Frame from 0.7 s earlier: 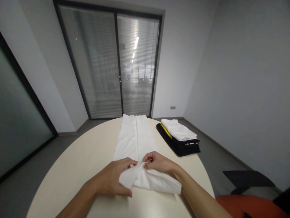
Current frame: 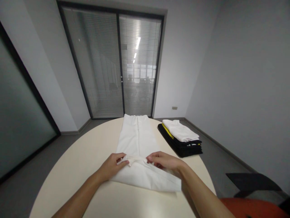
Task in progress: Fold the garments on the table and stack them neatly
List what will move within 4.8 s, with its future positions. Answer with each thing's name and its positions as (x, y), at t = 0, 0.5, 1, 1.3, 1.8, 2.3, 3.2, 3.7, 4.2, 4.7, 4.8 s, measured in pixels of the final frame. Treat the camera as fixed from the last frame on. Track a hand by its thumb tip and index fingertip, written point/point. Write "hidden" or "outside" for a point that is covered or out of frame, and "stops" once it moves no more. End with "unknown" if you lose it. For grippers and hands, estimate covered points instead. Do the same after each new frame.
white trousers: (139, 154) (138, 153) (138, 155) (139, 168) (139, 158) (139, 173) (139, 179) (138, 178) (140, 182) stops
left hand: (130, 161)/(123, 166) (128, 165)/(129, 162) (124, 166)/(125, 166) (118, 190)/(116, 187) (124, 155)/(125, 154) (116, 182)/(116, 180) (117, 177)/(113, 178) (121, 153)/(120, 156) (118, 166)/(119, 165) stops
right hand: (148, 159)/(147, 164) (156, 166)/(153, 161) (158, 171)/(152, 164) (166, 201)/(155, 186) (153, 154)/(149, 148) (155, 179)/(152, 174) (156, 177)/(155, 173) (153, 153)/(151, 149) (158, 161)/(160, 158) (158, 161)/(158, 154) (159, 160)/(156, 153)

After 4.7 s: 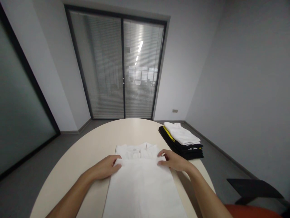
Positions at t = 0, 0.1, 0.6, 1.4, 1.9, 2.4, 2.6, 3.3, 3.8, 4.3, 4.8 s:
white trousers: (140, 185) (141, 185) (139, 185) (138, 184) (139, 181) (138, 183) (138, 183) (138, 174) (137, 163) (136, 153) (137, 148)
left hand: (121, 166)/(121, 168) (120, 166)/(120, 168) (120, 161)/(118, 164) (117, 152)/(117, 153) (117, 147)/(117, 147) (116, 150)/(115, 143) (125, 156)/(124, 147) (131, 161)/(133, 153) (131, 162)/(131, 151) (132, 164)/(133, 151) (128, 158)/(129, 151)
right hand: (160, 164)/(159, 157) (160, 163)/(157, 156) (159, 161)/(155, 156) (154, 149)/(153, 142) (156, 148)/(156, 148) (157, 149)/(156, 142) (147, 158)/(147, 148) (141, 161)/(143, 150) (142, 160)/(143, 150) (140, 158)/(142, 148) (141, 157)/(140, 150)

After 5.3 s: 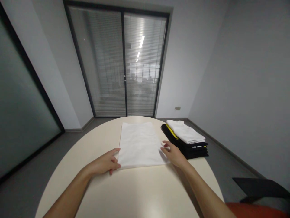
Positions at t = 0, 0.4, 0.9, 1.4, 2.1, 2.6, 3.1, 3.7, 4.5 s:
white trousers: (141, 146) (141, 146) (139, 146) (139, 146) (142, 175) (142, 181) (143, 181) (143, 176) (144, 180)
left hand: (121, 165)/(121, 151) (122, 158)/(122, 151) (127, 159)/(128, 150) (130, 171)/(134, 162) (132, 165)/(136, 153) (125, 153)/(125, 147) (121, 149)/(122, 145) (123, 139)/(120, 138) (123, 160)/(125, 159)
right hand: (161, 148)/(162, 143) (163, 149)/(161, 143) (147, 160)/(144, 148) (149, 168)/(145, 162) (148, 173)/(142, 158) (157, 158)/(156, 156) (163, 149)/(164, 149) (162, 139)/(163, 136) (167, 162)/(169, 157)

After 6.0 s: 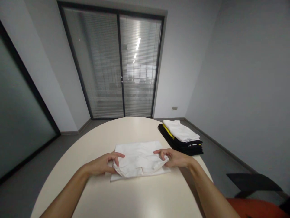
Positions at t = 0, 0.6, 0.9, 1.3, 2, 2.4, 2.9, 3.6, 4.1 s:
white trousers: (140, 160) (138, 159) (137, 161) (135, 174) (139, 180) (144, 178) (153, 181) (153, 179) (164, 166)
left hand: (118, 173)/(116, 168) (131, 162)/(132, 146) (132, 168)/(132, 151) (129, 162)/(126, 159) (130, 160)/(130, 159) (139, 175)/(143, 159) (146, 183)/(147, 162) (141, 171)/(142, 155) (134, 161)/(131, 150)
right hand: (168, 168)/(166, 161) (144, 159)/(143, 145) (142, 167)/(142, 148) (147, 158)/(147, 158) (159, 152)/(162, 150) (156, 148)/(157, 144) (143, 158)/(142, 150) (155, 156)/(159, 158) (161, 139)/(160, 134)

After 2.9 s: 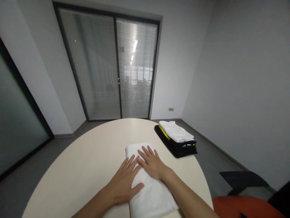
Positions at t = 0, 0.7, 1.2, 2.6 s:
white trousers: (148, 182) (149, 180) (159, 167) (180, 131)
left hand: (141, 184)/(143, 163) (137, 172)/(138, 157) (129, 163)/(127, 151) (128, 164)/(128, 150)
right hand: (139, 159)/(138, 151) (151, 157)/(155, 159) (156, 140)/(155, 134) (176, 120)/(177, 119)

